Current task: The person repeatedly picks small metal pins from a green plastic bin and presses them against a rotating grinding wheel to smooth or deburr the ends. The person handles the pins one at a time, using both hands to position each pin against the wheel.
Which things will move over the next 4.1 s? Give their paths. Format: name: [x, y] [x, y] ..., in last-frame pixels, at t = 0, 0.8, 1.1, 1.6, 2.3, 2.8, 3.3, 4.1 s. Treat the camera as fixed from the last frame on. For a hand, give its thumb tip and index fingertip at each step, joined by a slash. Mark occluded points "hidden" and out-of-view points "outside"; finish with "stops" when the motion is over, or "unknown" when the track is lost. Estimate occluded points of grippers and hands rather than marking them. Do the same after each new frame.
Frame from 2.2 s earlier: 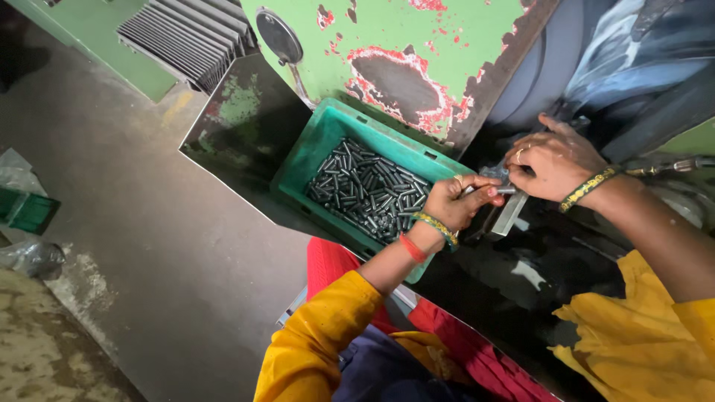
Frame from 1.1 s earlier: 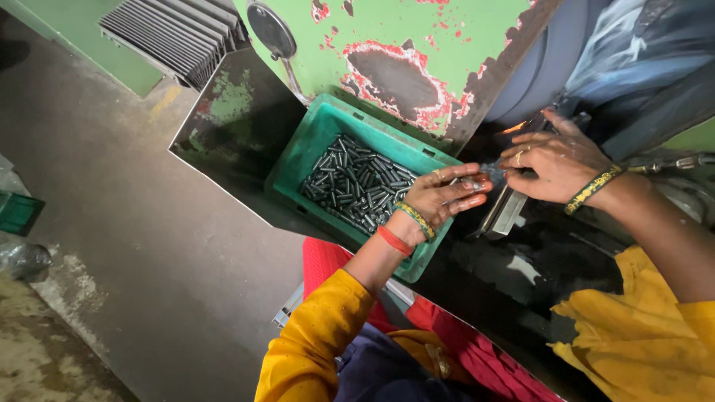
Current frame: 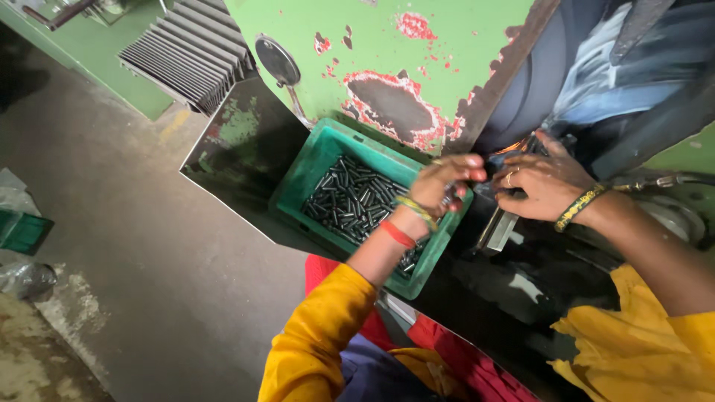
handful of small metal pins: [451, 193] [489, 205] [490, 187] [477, 199] hidden hidden hidden hidden
left hand: [461, 171]/[473, 164] [490, 212]/[488, 200] [481, 200]/[496, 190] [471, 207]/[473, 191] [487, 181]/[484, 157] [392, 262]/[377, 238] [378, 244]/[383, 220] [383, 190]/[398, 195]
right hand: [503, 203]/[501, 190] [512, 185]/[512, 180] [506, 201]/[504, 180] [508, 194]/[504, 183] [508, 207]/[503, 179] [507, 202]/[502, 188] [504, 196]/[502, 183] [501, 202]/[503, 188]

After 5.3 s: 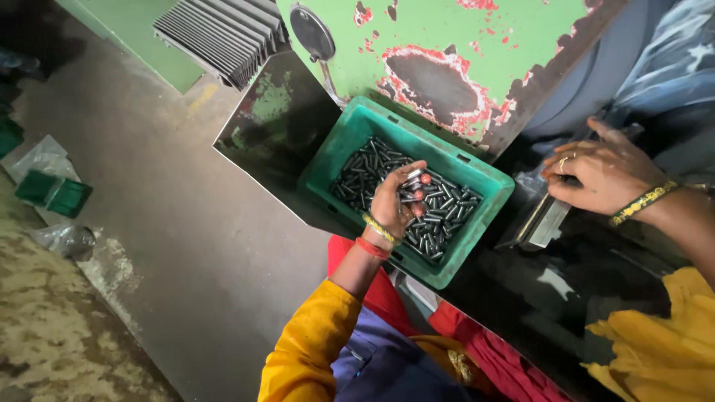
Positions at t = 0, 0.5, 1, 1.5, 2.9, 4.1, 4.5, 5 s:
handful of small metal pins: [410, 188] [505, 189] [521, 190] [430, 189] [517, 191] [433, 195] [460, 191] [513, 190]
left hand: [406, 171]/[423, 159] [516, 192]/[514, 183] [535, 185]/[539, 188] [427, 169]/[443, 169] [531, 197]/[533, 191] [431, 174]/[445, 185] [478, 194]/[476, 190] [525, 191]/[529, 187]
right hand: [553, 189]/[551, 178] [550, 183]/[551, 174] [541, 192]/[541, 167] [545, 194]/[545, 177] [540, 193]/[531, 165] [549, 184]/[545, 171] [553, 180]/[549, 172] [557, 179]/[554, 169]

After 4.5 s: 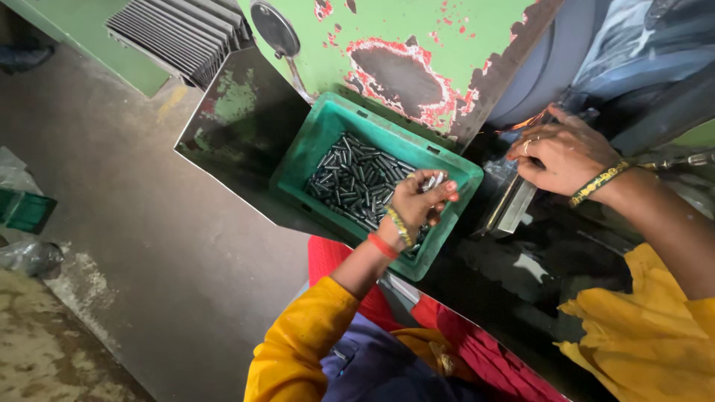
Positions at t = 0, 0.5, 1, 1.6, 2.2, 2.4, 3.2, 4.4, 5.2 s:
handful of small metal pins: [432, 183] [483, 180] [503, 188] [431, 171] [434, 187] [469, 189] [433, 151] [490, 174] [483, 192]
left hand: [450, 185]/[448, 181] [494, 180]/[499, 176] [511, 187]/[509, 182] [435, 154]/[451, 151] [440, 189]/[445, 178] [473, 190]/[480, 182] [430, 143]/[442, 136] [500, 182]/[506, 177] [502, 189]/[495, 182]
right hand: [521, 168]/[517, 160] [525, 166]/[522, 157] [528, 161]/[523, 153] [522, 185]/[508, 170] [528, 155]/[501, 144] [526, 167]/[504, 161] [522, 178]/[515, 165] [515, 175]/[505, 158] [522, 171]/[517, 160]

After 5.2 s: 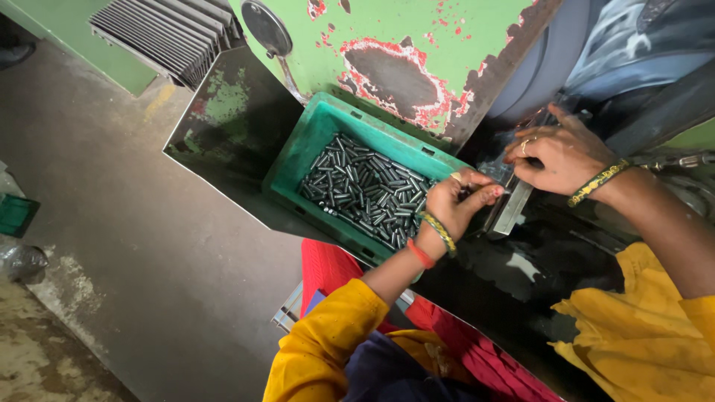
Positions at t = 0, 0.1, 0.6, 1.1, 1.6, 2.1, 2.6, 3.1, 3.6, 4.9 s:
handful of small metal pins: [478, 192] [479, 193] [492, 171] [425, 191] [483, 183] [478, 175] [496, 191] hidden hidden hidden
left hand: [498, 189]/[490, 182] [501, 197]/[494, 190] [483, 155]/[494, 163] [425, 189]/[423, 173] [503, 184]/[500, 176] [482, 189]/[488, 150] [498, 201]/[496, 174] [491, 163]/[495, 151] [418, 224]/[391, 180] [415, 187]/[413, 173]
right hand: [516, 171]/[511, 160] [519, 169]/[514, 160] [510, 180]/[507, 159] [517, 171]/[514, 161] [514, 167]/[511, 157] [511, 182]/[511, 162] [515, 173]/[511, 158] [515, 189]/[509, 157] [525, 178]/[519, 156] [519, 171]/[521, 163]

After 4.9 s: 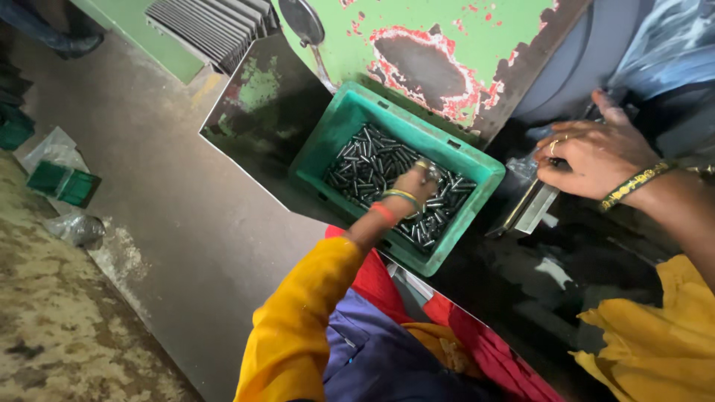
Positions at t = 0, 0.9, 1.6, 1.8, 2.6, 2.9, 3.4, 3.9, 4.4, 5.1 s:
handful of small metal pins: [430, 172] [499, 181] [487, 176] [494, 180] [485, 184] [426, 185] [444, 187] [454, 180] [517, 170] [440, 195]
left hand: [434, 185]/[433, 171] [528, 192]/[528, 185] [491, 185]/[501, 167] [500, 188]/[507, 179] [475, 184]/[481, 184] [433, 190]/[434, 186] [439, 181]/[442, 189] [450, 182]/[460, 175] [524, 175]/[531, 178] [436, 182]/[444, 173]
right hand: [541, 173]/[545, 164] [546, 166]/[541, 154] [544, 177]/[543, 159] [546, 173]/[544, 157] [550, 172]/[547, 160] [550, 169]/[549, 157] [550, 170]/[547, 158] [550, 169]/[546, 159] [539, 172]/[532, 153] [542, 176]/[540, 160]

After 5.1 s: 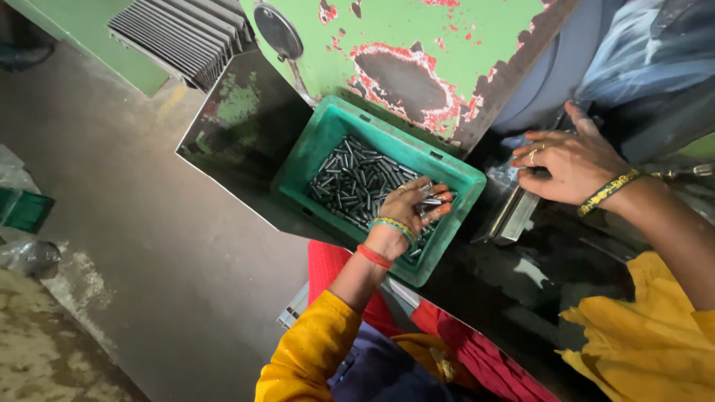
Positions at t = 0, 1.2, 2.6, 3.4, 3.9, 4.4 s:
handful of small metal pins: [427, 201] [499, 187] [419, 207] [501, 180] [490, 191] [501, 187]
left hand: [423, 189]/[430, 180] [498, 176]/[512, 173] [420, 187]/[426, 187] [497, 195]/[518, 177] [484, 203]/[489, 181] [503, 195]/[503, 177]

